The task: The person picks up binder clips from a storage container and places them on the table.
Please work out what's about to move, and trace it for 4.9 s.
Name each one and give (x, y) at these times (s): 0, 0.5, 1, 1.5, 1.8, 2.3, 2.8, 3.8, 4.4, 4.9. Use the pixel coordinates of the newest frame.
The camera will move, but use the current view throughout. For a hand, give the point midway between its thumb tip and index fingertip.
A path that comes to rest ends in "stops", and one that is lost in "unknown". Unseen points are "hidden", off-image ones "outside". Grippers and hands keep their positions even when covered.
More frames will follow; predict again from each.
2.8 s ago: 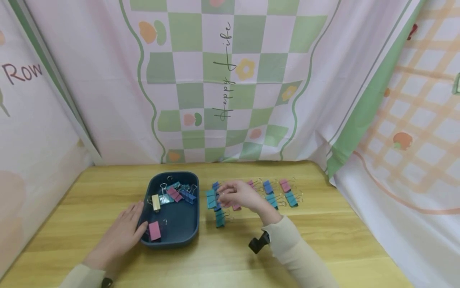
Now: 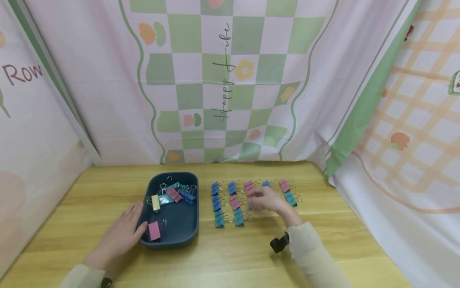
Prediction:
blue binder clip: (187, 196) (187, 196) (187, 196) (187, 196) (186, 196) (187, 197) (187, 196) (191, 191) (208, 186) (222, 187)
right hand: (257, 198) (236, 184) (212, 181) (199, 186) (196, 188) (193, 190) (193, 190) (201, 181) (221, 177) (239, 177)

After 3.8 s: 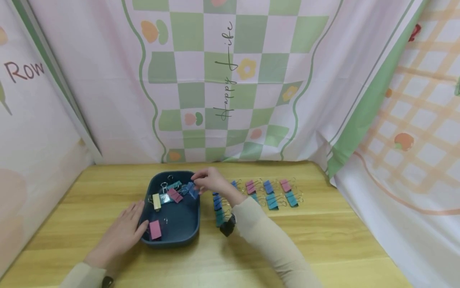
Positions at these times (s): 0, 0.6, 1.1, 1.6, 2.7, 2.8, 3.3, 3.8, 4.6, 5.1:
blue binder clip: (193, 190) (209, 186) (224, 186) (238, 192) (258, 213) (259, 214) stops
right hand: (202, 180) (222, 177) (240, 177) (257, 184) (276, 204) (275, 206) (276, 209) (277, 202) (254, 181) (229, 177)

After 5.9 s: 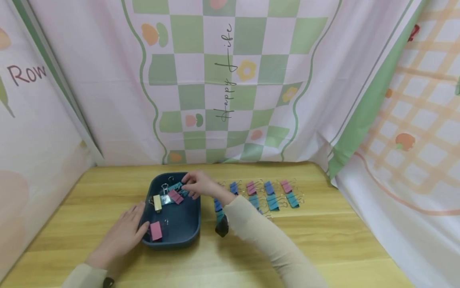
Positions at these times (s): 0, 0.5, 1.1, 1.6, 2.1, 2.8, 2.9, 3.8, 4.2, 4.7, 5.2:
pink binder clip: (156, 230) (156, 230) (156, 230) (156, 230) (165, 225) (183, 209) (189, 206) (245, 191) (263, 197) (278, 207) (281, 216)
right hand: (192, 185) (177, 204) (171, 223) (174, 223) (180, 216) (203, 200) (209, 197) (266, 184) (286, 190) (303, 202) (303, 212)

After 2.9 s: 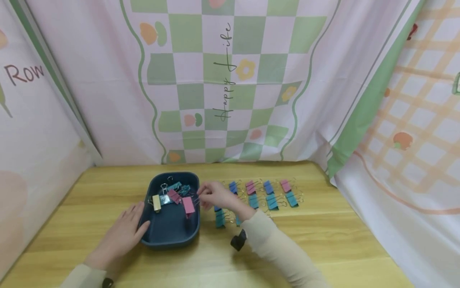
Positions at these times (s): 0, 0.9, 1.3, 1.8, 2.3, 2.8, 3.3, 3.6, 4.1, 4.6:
pink binder clip: (188, 206) (244, 190) (263, 196) (278, 207) (280, 216) stops
right hand: (208, 196) (265, 184) (285, 189) (302, 201) (303, 211) (302, 213) (307, 207) (306, 195) (284, 178) (255, 168)

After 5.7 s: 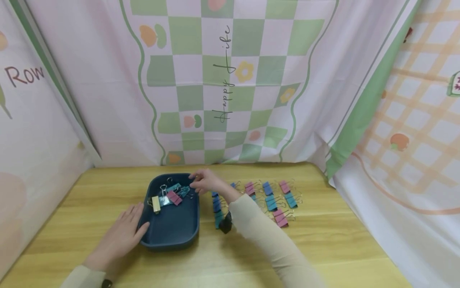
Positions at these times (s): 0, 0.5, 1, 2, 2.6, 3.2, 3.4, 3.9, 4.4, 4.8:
pink binder clip: (175, 198) (175, 198) (174, 198) (172, 214) (170, 223) (177, 210) (187, 200) (216, 183) (245, 169) (270, 166)
right hand: (199, 181) (191, 188) (190, 191) (183, 205) (182, 210) (190, 197) (200, 189) (230, 169) (261, 158) (288, 156)

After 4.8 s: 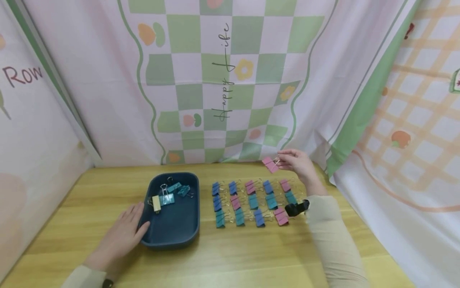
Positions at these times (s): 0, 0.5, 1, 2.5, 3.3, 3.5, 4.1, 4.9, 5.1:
pink binder clip: (270, 165) (298, 174) (306, 188) (308, 194) stops
right hand: (288, 155) (316, 166) (324, 180) (322, 171) (275, 156) (257, 159) (221, 168) (191, 187) (185, 192)

